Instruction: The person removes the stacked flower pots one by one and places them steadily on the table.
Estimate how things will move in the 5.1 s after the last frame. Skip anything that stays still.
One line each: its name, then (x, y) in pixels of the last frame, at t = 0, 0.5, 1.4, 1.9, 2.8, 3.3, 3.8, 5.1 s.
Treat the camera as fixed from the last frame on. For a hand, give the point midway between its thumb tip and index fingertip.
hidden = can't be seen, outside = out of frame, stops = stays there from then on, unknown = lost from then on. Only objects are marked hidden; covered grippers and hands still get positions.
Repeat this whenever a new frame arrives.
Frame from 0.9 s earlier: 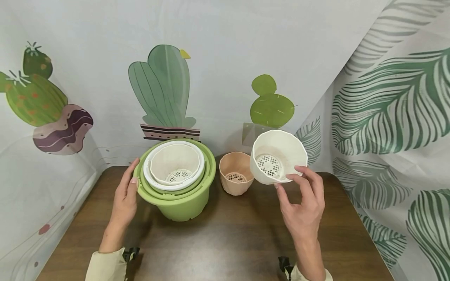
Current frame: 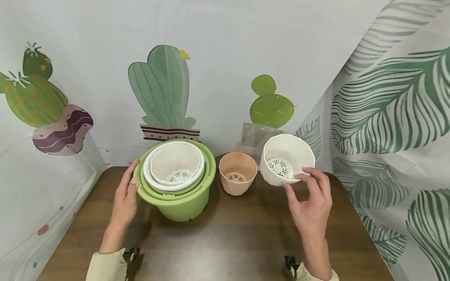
small cream faceted flower pot: (287, 160) (286, 164) (284, 168) (282, 171) (280, 174) stops
right hand: (293, 181) (291, 184) (289, 186) (287, 187) (284, 189) (284, 189) (283, 188) (286, 181)

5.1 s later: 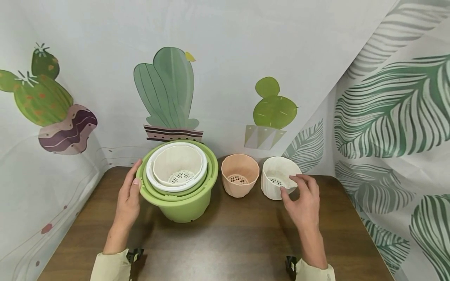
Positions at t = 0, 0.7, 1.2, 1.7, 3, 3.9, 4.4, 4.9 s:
right hand: (288, 184) (280, 182) (271, 184) (256, 184) (226, 186) (206, 183) (197, 182) (190, 183)

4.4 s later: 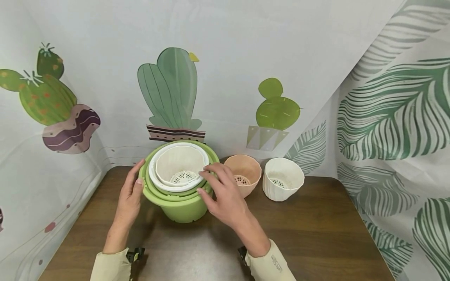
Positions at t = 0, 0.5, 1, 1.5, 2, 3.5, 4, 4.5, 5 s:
right hand: (199, 183) (192, 184) (188, 185) (188, 187) (189, 187) (190, 187) (188, 188) (187, 187) (187, 184)

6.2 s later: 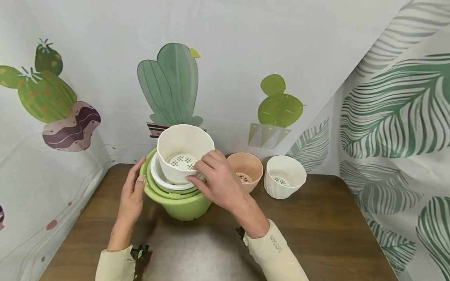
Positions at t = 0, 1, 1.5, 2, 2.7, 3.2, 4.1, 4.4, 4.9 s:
larger cream faceted flower pot: (185, 154) (202, 145) (214, 145) (236, 143) (260, 151) (277, 154) (306, 158) (315, 159) (334, 160)
right hand: (192, 176) (205, 176) (218, 176) (234, 174) (259, 180) (274, 182) (301, 182) (309, 181) (326, 182)

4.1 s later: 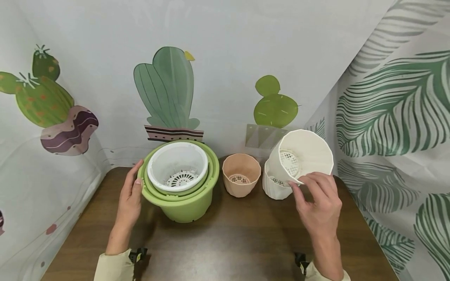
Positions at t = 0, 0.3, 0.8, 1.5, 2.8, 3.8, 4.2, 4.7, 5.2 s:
larger cream faceted flower pot: (302, 158) (310, 158) (329, 159) (339, 163) (337, 173) (329, 179) stops
right hand: (297, 181) (305, 181) (322, 181) (331, 182) (331, 188) (325, 191) stops

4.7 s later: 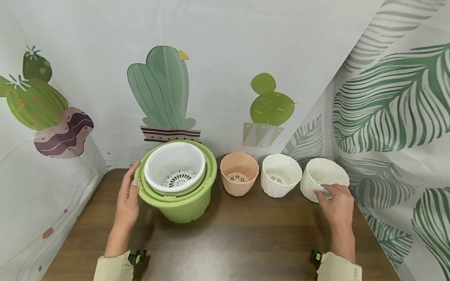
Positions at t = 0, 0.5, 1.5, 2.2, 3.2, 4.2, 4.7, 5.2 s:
right hand: (321, 189) (321, 187) (318, 180) (306, 178) (280, 178) (253, 179) (237, 181) (224, 182)

